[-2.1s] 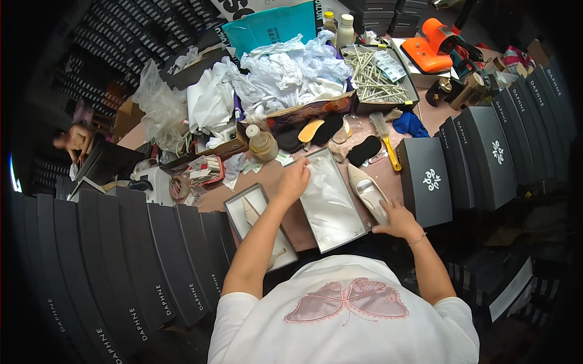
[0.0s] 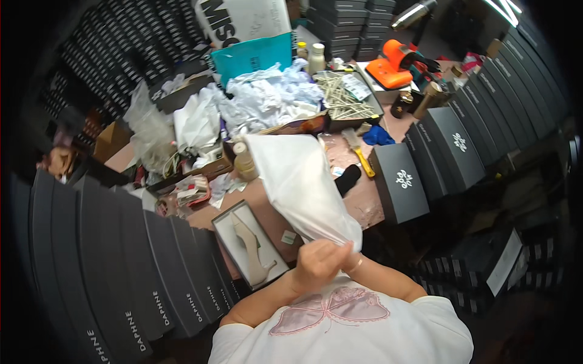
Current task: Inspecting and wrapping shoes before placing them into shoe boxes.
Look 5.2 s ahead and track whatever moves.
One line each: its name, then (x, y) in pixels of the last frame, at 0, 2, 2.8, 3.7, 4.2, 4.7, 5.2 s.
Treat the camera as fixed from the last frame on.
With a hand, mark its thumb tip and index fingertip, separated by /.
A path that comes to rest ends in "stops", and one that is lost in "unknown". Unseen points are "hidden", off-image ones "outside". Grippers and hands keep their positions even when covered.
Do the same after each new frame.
beige high-heeled shoe: (251, 250) (251, 250) (251, 231) (307, 223) (316, 216) hidden hidden
white translucent shoe bag: (303, 189) (409, 178) stops
white translucent shoe bag: hidden (292, 245) (244, 276) (257, 219) (296, 208) (277, 215) (352, 221)
left hand: (342, 255)/(349, 245) (293, 265)/(273, 249) (226, 252)/(223, 244) (271, 225)/(268, 210) (332, 262)/(346, 243) (258, 237)/(257, 231) (333, 233)/(332, 207)
right hand: (325, 231)/(320, 210) (314, 245)/(322, 250) (282, 258)/(272, 242) (330, 209)/(307, 220) (306, 214)/(290, 207) (290, 255)/(276, 240) (361, 235)/(349, 232)

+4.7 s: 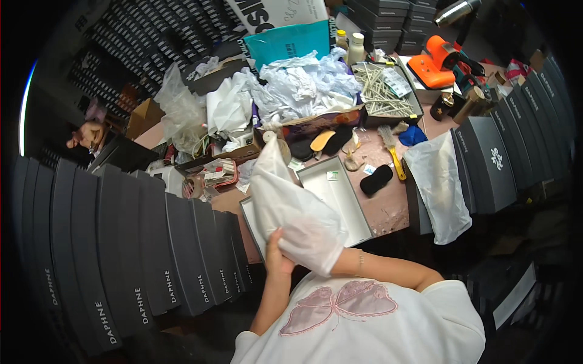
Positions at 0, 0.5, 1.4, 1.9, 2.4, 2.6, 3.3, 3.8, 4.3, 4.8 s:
white translucent shoe bag: (437, 187) (437, 187) (437, 187) (437, 187) (438, 172) (410, 183) (335, 194) (349, 201) hidden hidden
white translucent shoe bag: (296, 211) (372, 226) (330, 201) (334, 214) (332, 202) (332, 202) hidden hidden hidden hidden
gray shoebox base with white interior: (335, 198) (335, 198) (335, 198) (335, 198) (335, 198) (335, 198) (335, 198) (352, 209) (395, 203) (430, 197)
gray shoebox lid with white logo: (255, 223) (255, 223) (255, 223) (255, 223) (255, 223) (255, 223) (255, 223) (311, 204) (330, 205) (450, 191)
left hand: (275, 230)/(276, 222) (353, 234)/(355, 207) (318, 194)/(321, 190) (337, 217)/(330, 215) (411, 189)/(409, 196) (409, 196)/(414, 191) (321, 220)/(314, 209) (309, 254)/(318, 247) (321, 228)/(320, 226) (401, 237)/(400, 223)
right hand: (303, 253)/(291, 237) (379, 242)/(369, 235) (334, 242)/(333, 220) (409, 228)/(411, 207) (458, 194)/(457, 185) (397, 236)/(393, 231) (345, 214)/(348, 192) (358, 208)/(360, 188) (347, 207)/(352, 198) (447, 165)/(446, 144)

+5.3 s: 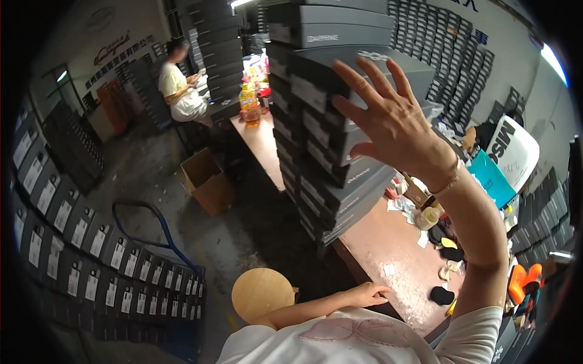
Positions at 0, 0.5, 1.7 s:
closed gray shoebox with white logo: (364, 86) (421, 126) (386, 269)
left hand: (385, 300)/(389, 290) (399, 254)/(405, 241) (381, 255)/(377, 259)
right hand: (361, 143)/(339, 105) (454, 204)/(452, 177) (391, 287)/(408, 280)

